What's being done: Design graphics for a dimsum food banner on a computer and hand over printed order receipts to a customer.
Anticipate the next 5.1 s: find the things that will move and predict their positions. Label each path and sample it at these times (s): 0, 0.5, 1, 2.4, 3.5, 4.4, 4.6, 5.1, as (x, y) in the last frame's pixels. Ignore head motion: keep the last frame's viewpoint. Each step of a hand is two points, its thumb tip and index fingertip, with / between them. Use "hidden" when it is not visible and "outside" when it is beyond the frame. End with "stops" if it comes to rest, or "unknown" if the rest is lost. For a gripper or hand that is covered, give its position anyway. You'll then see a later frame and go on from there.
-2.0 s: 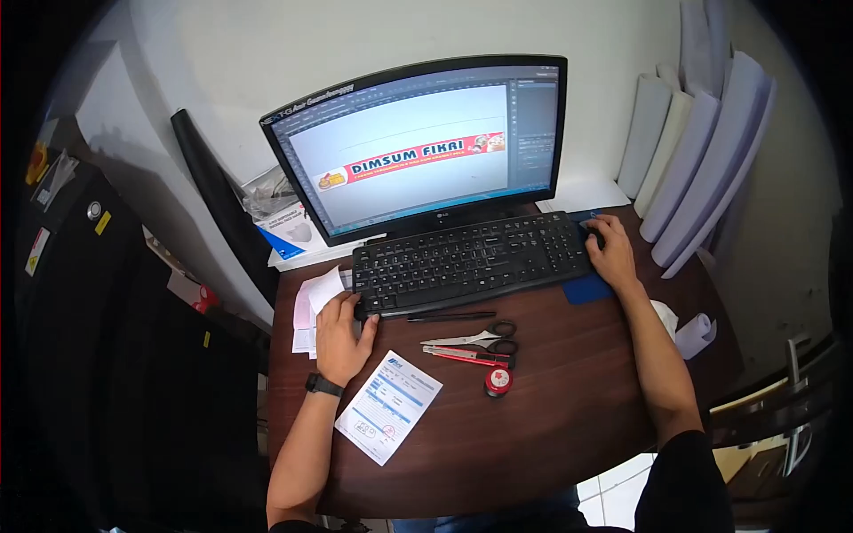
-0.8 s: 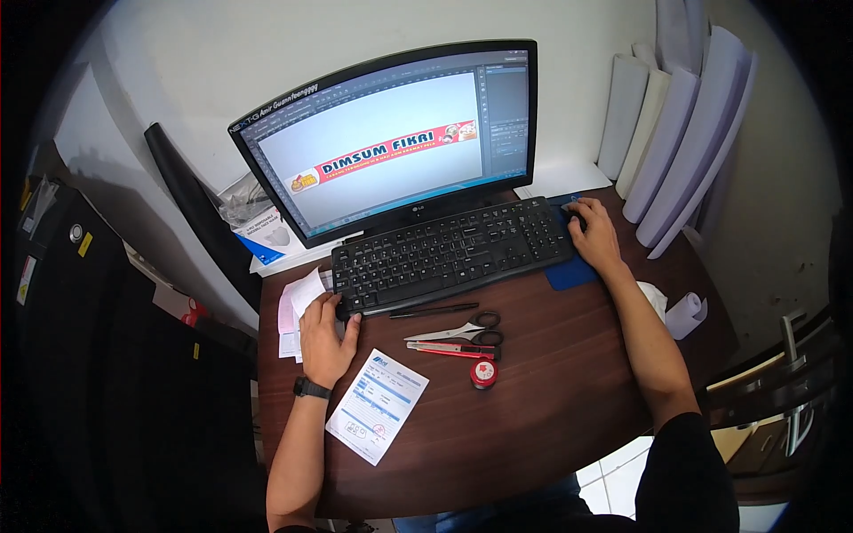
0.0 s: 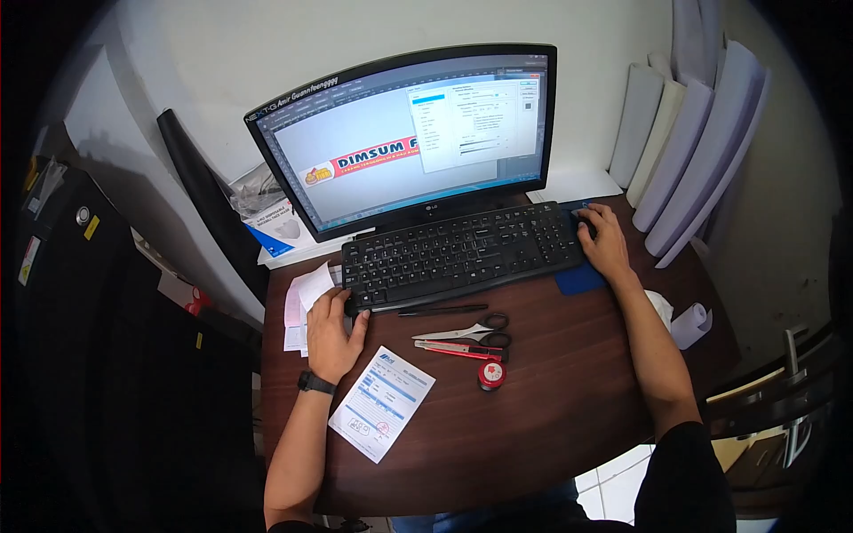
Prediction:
left hand: (363, 314)/(347, 292) (364, 314)/(347, 291) (363, 314)/(347, 292) (363, 314)/(347, 291) (456, 274)/(442, 256) (499, 234)/(481, 219) (500, 235)/(481, 215) (498, 248)/(480, 231)

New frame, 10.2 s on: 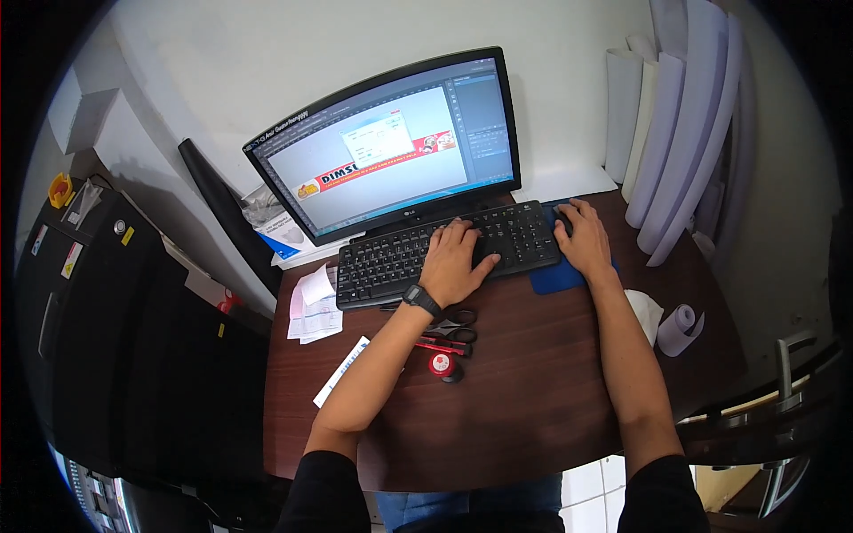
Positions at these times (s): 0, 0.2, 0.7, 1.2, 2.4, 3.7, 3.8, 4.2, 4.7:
left hand: (493, 257)/(477, 232) (492, 260)/(477, 235) (484, 270)/(469, 244) (479, 272)/(465, 244) (389, 294)/(375, 276) (358, 311)/(348, 296) (353, 308)/(344, 295) (363, 313)/(355, 298) (364, 313)/(356, 297)

